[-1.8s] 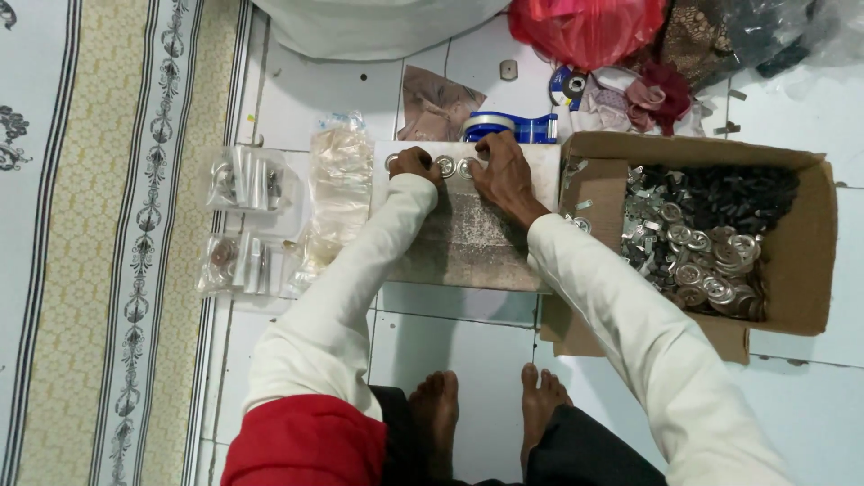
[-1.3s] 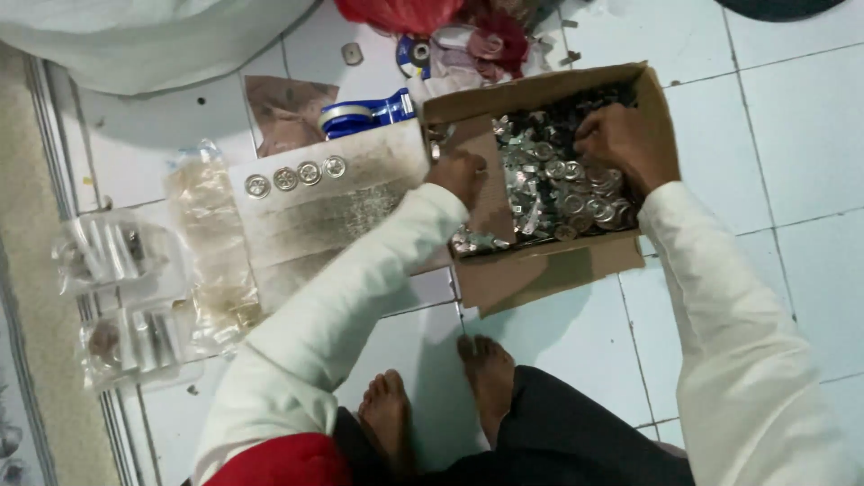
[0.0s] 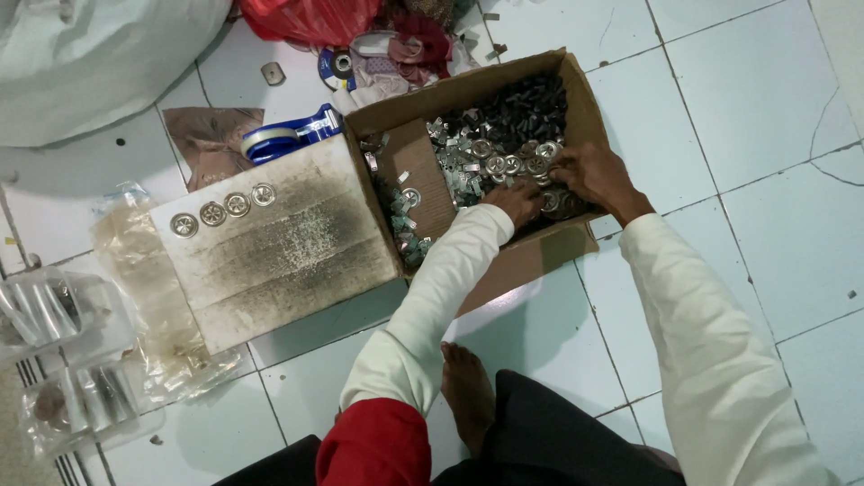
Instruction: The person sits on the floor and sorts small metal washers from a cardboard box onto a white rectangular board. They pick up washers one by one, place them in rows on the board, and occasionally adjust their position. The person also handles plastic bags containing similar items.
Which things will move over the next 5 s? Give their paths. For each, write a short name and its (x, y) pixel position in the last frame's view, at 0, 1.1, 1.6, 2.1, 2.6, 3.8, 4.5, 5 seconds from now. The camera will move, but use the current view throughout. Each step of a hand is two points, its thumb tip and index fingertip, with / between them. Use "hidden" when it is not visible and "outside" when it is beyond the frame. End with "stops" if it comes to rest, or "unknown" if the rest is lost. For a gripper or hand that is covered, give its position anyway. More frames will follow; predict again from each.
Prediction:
round silver metal washer: hidden (455, 191) (372, 182) (299, 173) (296, 170) (293, 178) stops
round silver metal washer: hidden (462, 135) (486, 135) (332, 160) (309, 164) (318, 169) stops
left hand: (533, 213)/(540, 204) (445, 180)/(447, 184) (501, 195)/(503, 184) (298, 169)/(293, 163) (291, 164)/(286, 161) (512, 188)/(518, 173) (530, 183)/(530, 176) (516, 173)/(521, 165)
right hand: (548, 169)/(549, 158) (461, 131)/(462, 123) (491, 130)/(491, 124) (334, 155)/(323, 146) (312, 154)/(305, 142) (532, 203)/(534, 181) (559, 168)/(558, 156) (556, 151)/(559, 139)

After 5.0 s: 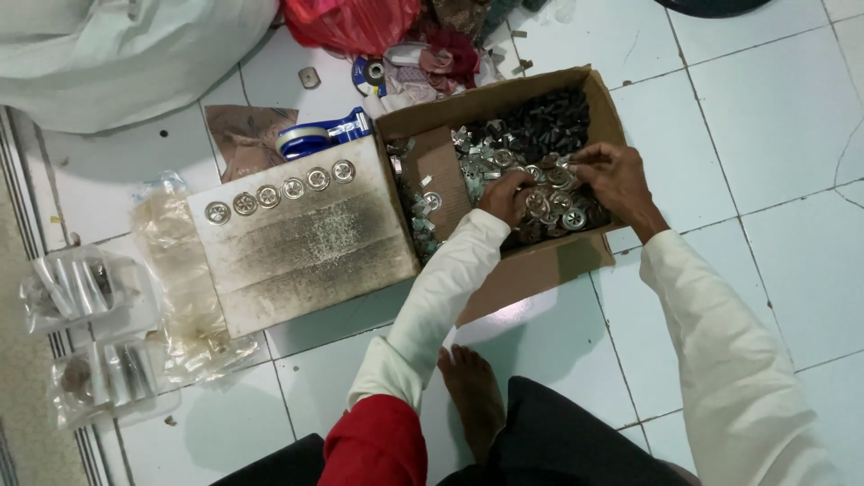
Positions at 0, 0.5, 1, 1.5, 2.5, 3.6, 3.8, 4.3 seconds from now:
round silver metal washer: (535, 203) (355, 212) (235, 245) (241, 232) (215, 242) stops
round silver metal washer: (566, 163) (446, 153) (264, 233) (254, 228) (244, 230) stops
left hand: (531, 187)/(536, 179) (346, 201)/(351, 199) (229, 242)/(224, 239) (238, 231)/(232, 230) (514, 208)/(517, 195) (522, 213)/(525, 201) stops
right hand: (572, 167)/(575, 156) (454, 148)/(454, 141) (256, 229)/(260, 218) (247, 225)/(250, 217) (551, 200)/(544, 197) (558, 177)/(558, 169) stops

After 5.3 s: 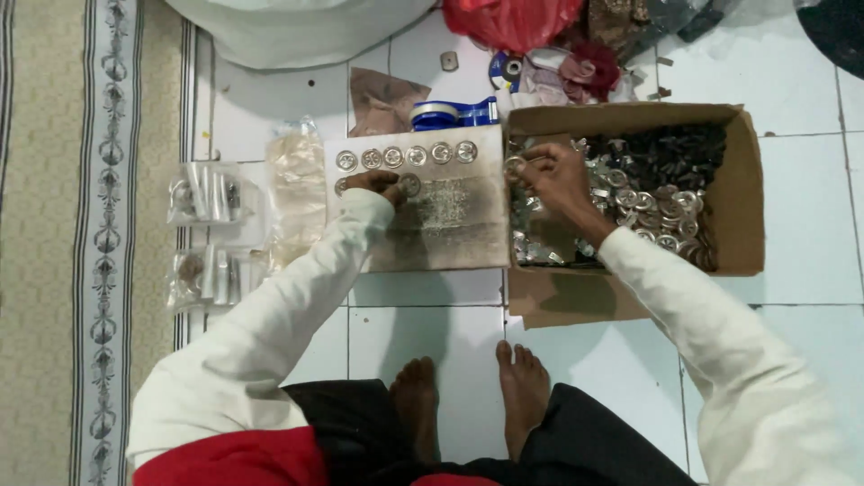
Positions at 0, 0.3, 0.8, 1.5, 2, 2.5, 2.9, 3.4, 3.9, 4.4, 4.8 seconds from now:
round silver metal washer: (514, 167) (423, 181) (414, 173) (424, 174) stops
round silver metal washer: hidden hidden hidden hidden hidden hidden hidden hidden hidden (640, 226) (461, 174)
round silver metal washer: hidden hidden hidden hidden hidden hidden hidden hidden (688, 220) (689, 200) (541, 160)
left hand: (409, 192)/(405, 181) (395, 179)/(390, 170) (389, 173)/(383, 164) (531, 220)/(542, 209) (628, 244)/(646, 233) (626, 247)/(643, 234) (627, 250)/(646, 237) (643, 236)/(648, 232) (632, 248)/(646, 236) (631, 219)/(636, 214) (452, 176)/(451, 173)
right hand: (517, 166)/(526, 154) (427, 174)/(431, 168) (417, 172)/(421, 156) (673, 198)/(678, 187) (665, 240)/(683, 238) (670, 224)/(677, 215) (678, 222)/(681, 213) (680, 218)/(689, 210) (686, 220)/(690, 210) (693, 199)/(700, 196) (549, 159)/(554, 149)

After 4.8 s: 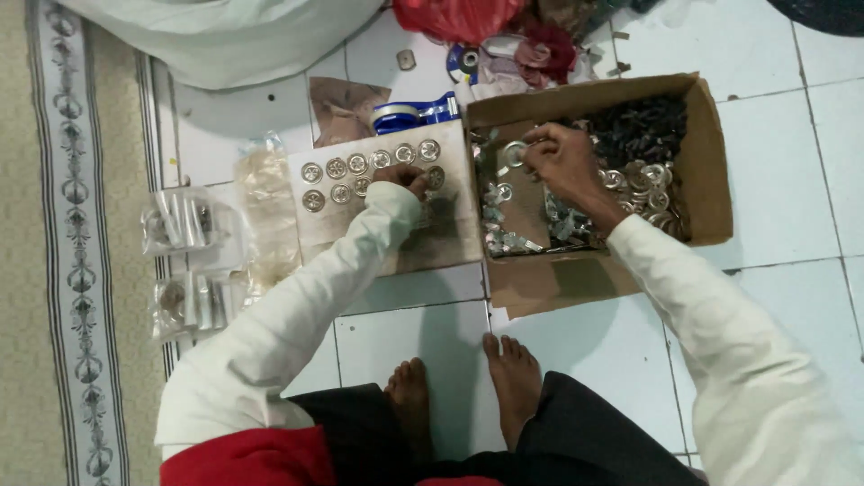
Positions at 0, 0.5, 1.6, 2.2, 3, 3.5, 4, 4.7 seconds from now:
round silver metal washer: (433, 177) (416, 175) (422, 166) stops
round silver metal washer: (514, 154) (436, 169) (443, 161) stops
round silver metal washer: hidden hidden hidden hidden hidden (439, 162) (330, 214) (334, 218)
round silver metal washer: hidden hidden hidden hidden (651, 158) (532, 139) (369, 204) (356, 207)
left hand: (428, 179)/(426, 176) (412, 172)/(410, 170) (558, 186)/(561, 188) (585, 187)/(595, 161) (592, 180)/(592, 177) (430, 158)/(432, 154) (324, 212)/(321, 207) (326, 212)/(322, 211)
right hand: (521, 152)/(526, 141) (439, 166)/(432, 156) (644, 174)/(639, 161) (605, 176)/(612, 159) (645, 150)/(644, 147) (542, 135)/(540, 125) (376, 197)/(369, 189) (364, 201)/(365, 193)

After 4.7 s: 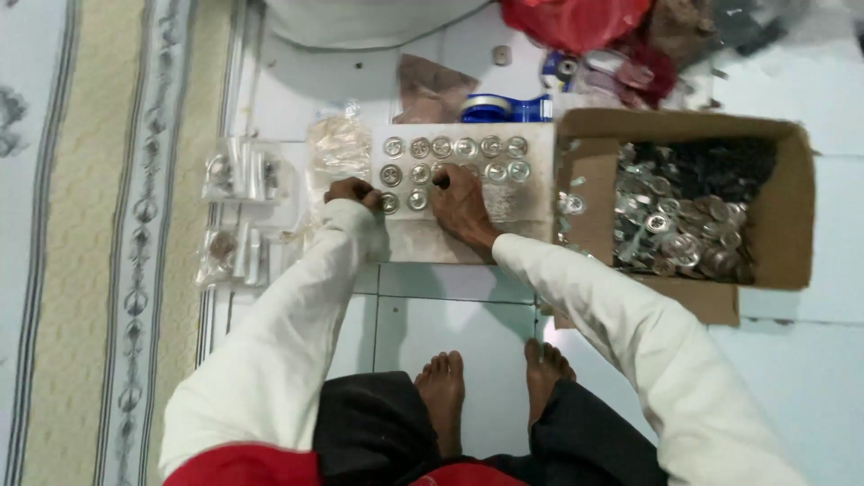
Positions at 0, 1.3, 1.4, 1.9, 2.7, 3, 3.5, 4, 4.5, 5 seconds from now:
round silver metal washer: hidden hidden hidden hidden (474, 176) (439, 194) (443, 196) (439, 194) stops
round silver metal washer: hidden hidden hidden hidden (571, 167) (478, 199) (467, 194) (461, 192) stops
left hand: (380, 195)/(375, 193) (625, 230)/(623, 219) (624, 227)/(621, 219) (633, 199)/(630, 201) (469, 177)/(468, 172) (435, 191)/(432, 183) (435, 185)/(435, 184) (500, 171)/(499, 168) (638, 231)/(635, 225) (643, 235)/(643, 219)
right hand: (433, 191)/(436, 183) (662, 203)/(662, 194) (663, 200)/(664, 191) (678, 203)/(682, 194) (587, 166)/(588, 151) (489, 197)/(484, 186) (476, 190)/(471, 180) (634, 156)/(637, 145) (688, 221)/(676, 207) (685, 209)/(685, 190)

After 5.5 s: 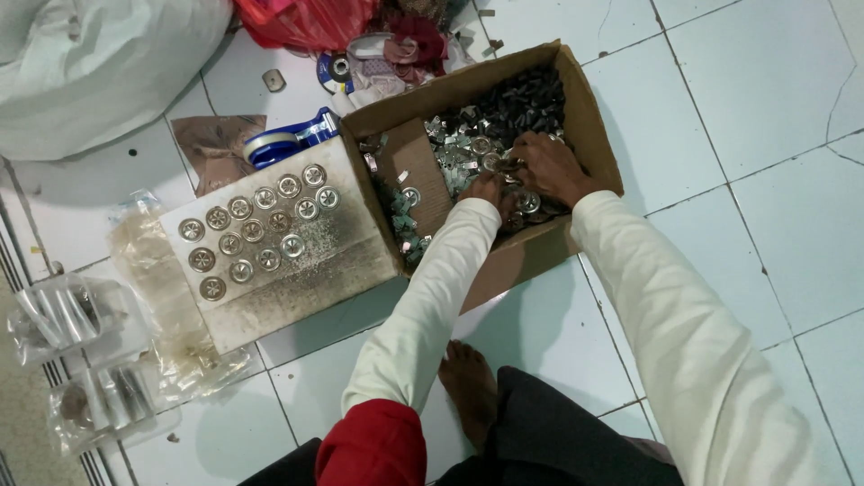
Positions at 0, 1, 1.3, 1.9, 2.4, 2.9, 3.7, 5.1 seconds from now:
round silver metal washer: hidden (470, 194) (344, 222) (329, 246) (319, 247) (319, 247) (319, 247) hidden
round silver metal washer: hidden (511, 146) (387, 197) (343, 245) stops
round silver metal washer: hidden hidden hidden hidden hidden hidden (513, 169) (319, 289)
round silver metal washer: hidden hidden hidden hidden hidden hidden (530, 153) (327, 288)
left hand: (511, 194)/(500, 178) (472, 181)/(474, 177) (342, 213)/(340, 206) (322, 234)/(321, 227) (437, 212)/(441, 205) (482, 176)/(483, 177) (508, 185)/(512, 179) (307, 285)/(308, 284)
right hand: (518, 171)/(508, 158) (512, 142)/(518, 128) (395, 190)/(394, 171) (348, 231)/(335, 221) (506, 186)/(496, 187) (495, 179)/(492, 164) (517, 155)/(522, 143) (324, 289)/(317, 274)

